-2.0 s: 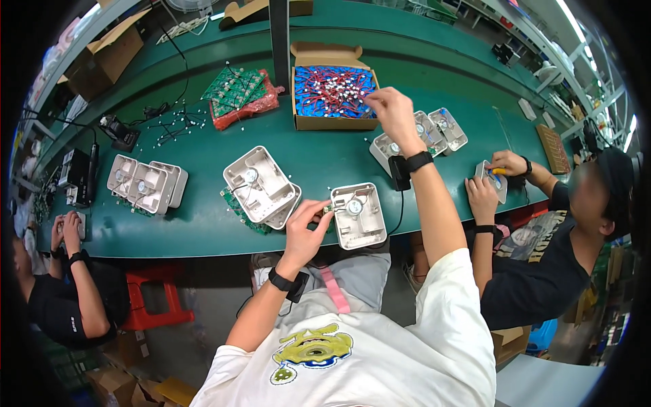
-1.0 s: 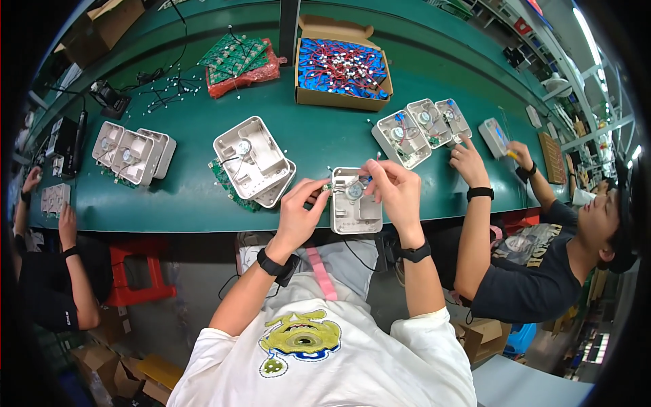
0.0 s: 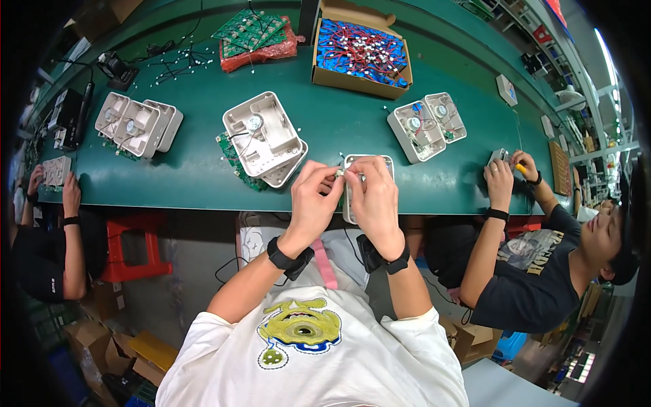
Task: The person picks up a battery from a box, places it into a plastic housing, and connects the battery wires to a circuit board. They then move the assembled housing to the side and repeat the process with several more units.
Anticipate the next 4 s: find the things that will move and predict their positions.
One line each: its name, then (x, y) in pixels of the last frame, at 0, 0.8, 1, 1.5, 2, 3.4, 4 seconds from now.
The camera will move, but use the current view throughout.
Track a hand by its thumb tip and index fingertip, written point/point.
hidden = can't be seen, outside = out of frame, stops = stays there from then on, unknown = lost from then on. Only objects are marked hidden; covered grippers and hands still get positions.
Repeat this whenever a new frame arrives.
white plastic housing: (368, 183) (368, 183) (368, 183) (368, 174) (383, 136) (426, 121) (426, 121)
white plastic housing: (262, 133) (262, 133) (262, 133) (262, 133) (262, 133) (328, 148) (333, 158)
blue battery with wires: (377, 169) (383, 168) (384, 167) (384, 166) (393, 128) (433, 119) (433, 119)
small green circuit board: (337, 174) (340, 177) (339, 174) (364, 202) hidden hidden hidden
small green circuit board: (225, 144) (225, 144) (225, 144) (225, 144) (225, 144) (296, 139) (298, 138)
left hand: (341, 177)/(338, 168) (343, 182)/(341, 172) (343, 178)/(341, 168) (355, 191)/(356, 179) (328, 224)/(335, 213) (302, 155)/(305, 127) (301, 144)/(302, 136)
right hand: (351, 172)/(354, 170) (351, 176)/(352, 175) (352, 176)/(356, 167) (352, 209)/(386, 175) (381, 167)/(401, 144) (319, 149)/(316, 139) (339, 126)/(340, 124)

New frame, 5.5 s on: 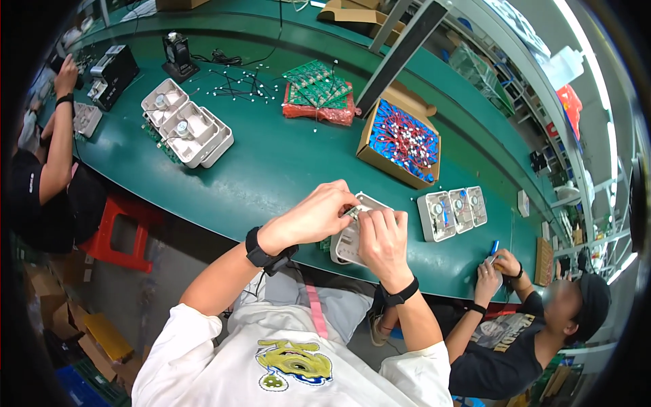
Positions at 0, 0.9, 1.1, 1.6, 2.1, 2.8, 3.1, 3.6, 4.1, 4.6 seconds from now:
blue battery with wires: hidden hidden hidden (445, 176) (393, 217) (372, 239) hidden hidden hidden (372, 233)
small green circuit board: (352, 213) (352, 209) (344, 209) (339, 210) (341, 211) (346, 210) (348, 212) (348, 212) (349, 213) (341, 211)
right hand: (363, 224)/(363, 215) (362, 219)/(361, 212) (401, 193)/(406, 180) (458, 165)/(452, 161) (420, 197)/(414, 191) (373, 215)/(369, 217) (356, 219)/(359, 219) (356, 218)/(360, 218) (357, 224)/(359, 220) (354, 246)/(376, 218)

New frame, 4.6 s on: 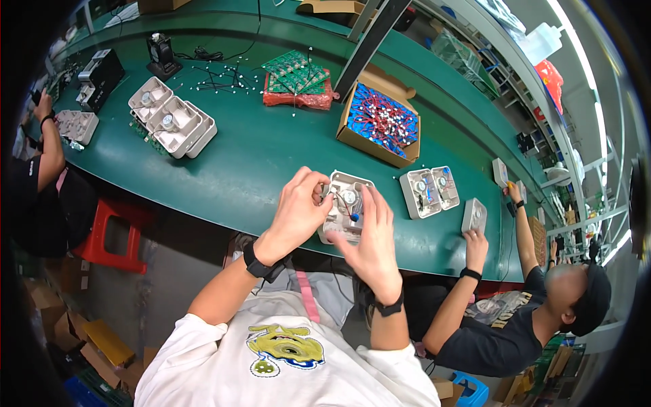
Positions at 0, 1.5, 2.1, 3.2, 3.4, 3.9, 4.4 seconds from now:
white plastic housing: (346, 208) (411, 193) stops
small green circuit board: (325, 193) (414, 205) stops
left hand: (330, 195)/(330, 185) (320, 206)/(317, 192) (319, 205)/(317, 199) (318, 212)/(319, 206) stops
right hand: (338, 225)/(358, 195) (369, 233)/(363, 224) (366, 244)/(359, 234) (336, 216)/(336, 216) stops

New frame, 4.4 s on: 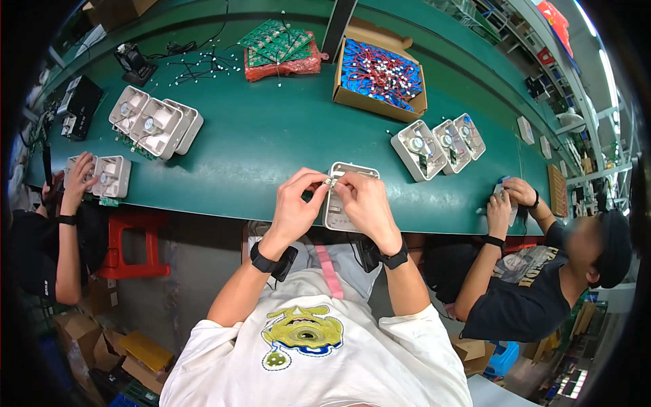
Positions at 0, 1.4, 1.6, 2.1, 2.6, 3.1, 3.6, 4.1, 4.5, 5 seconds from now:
white plastic housing: (347, 198) (347, 198) (347, 198) (347, 198) (347, 198) (347, 198) (347, 198) (359, 201) (364, 189) (409, 154)
blue battery with wires: hidden (410, 115) (374, 180) (385, 190) hidden hidden hidden (369, 199) (373, 191) hidden
small green circuit board: (330, 182) (321, 184) (325, 186) (332, 184) (332, 183) (334, 183) (334, 181) (327, 189) (351, 205) hidden
left hand: (326, 185)/(327, 177) (325, 188)/(326, 181) (327, 188)/(328, 180) (333, 185)/(335, 174) (331, 183)/(334, 173) (333, 185)/(333, 175) (334, 183)/(338, 170) (334, 192)/(334, 181) (350, 215)/(351, 200) (222, 169)/(222, 158)
right hand: (339, 186)/(340, 185) (441, 95)/(431, 90) (415, 139)/(404, 138) (381, 155)/(374, 162) (346, 183)/(347, 188) (346, 185)/(346, 188) (356, 177)/(355, 174) (363, 235)/(384, 203) (347, 228)/(382, 190) (403, 180)/(416, 158)

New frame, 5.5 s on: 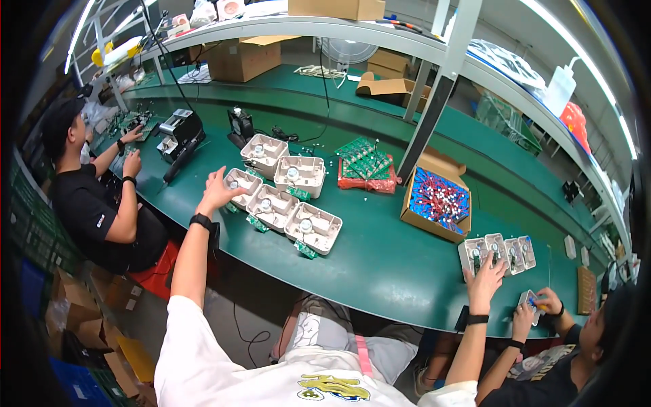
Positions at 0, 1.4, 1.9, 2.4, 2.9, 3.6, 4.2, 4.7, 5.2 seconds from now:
white plastic housing: (242, 187) (384, 263) (401, 253) (401, 244) (412, 272) (409, 292) stops
white plastic housing: (273, 208) (351, 224) (368, 215) (364, 210) (352, 200) stops
white plastic housing: (313, 228) (370, 275) (383, 249) (381, 245) (390, 270) hidden hidden hidden hidden
small green circuit board: (232, 208) (373, 287) (386, 275) (378, 257) (388, 280) (384, 286) (390, 274) (393, 279) (398, 281)
left hand: (242, 193)/(222, 166) (353, 233)/(331, 202) (362, 212)/(352, 190) (362, 230)/(365, 224) (359, 222)/(362, 218) (384, 290)/(381, 280) (387, 278)/(386, 270) (387, 283)/(387, 273) (391, 285)/(393, 276)
right hand: (473, 271)/(492, 257) (387, 293)/(397, 262) (398, 282)/(412, 254) (391, 268)/(415, 245) (399, 293)/(426, 275) (429, 286)/(428, 276) (446, 274)/(437, 269) (401, 289)/(398, 292) (403, 284)/(403, 283)

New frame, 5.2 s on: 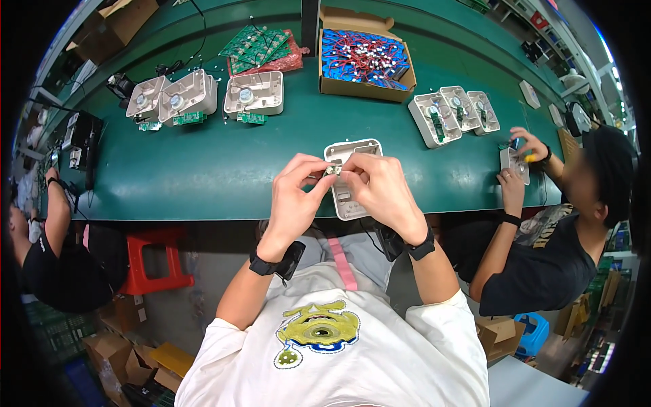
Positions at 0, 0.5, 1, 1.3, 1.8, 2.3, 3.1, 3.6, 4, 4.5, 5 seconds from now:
blue battery with wires: hidden hidden hidden hidden hidden (396, 82) (379, 165) (367, 158) hidden hidden hidden
right hand: (348, 171)/(349, 170) (347, 173)/(348, 172) (348, 175)/(349, 175) (348, 175)/(349, 175) (349, 172)/(348, 173) (400, 83)/(399, 81) (398, 121)/(384, 118) (378, 131)/(365, 134) (350, 174)/(343, 175) (344, 173)/(344, 177) (341, 175)/(341, 177)

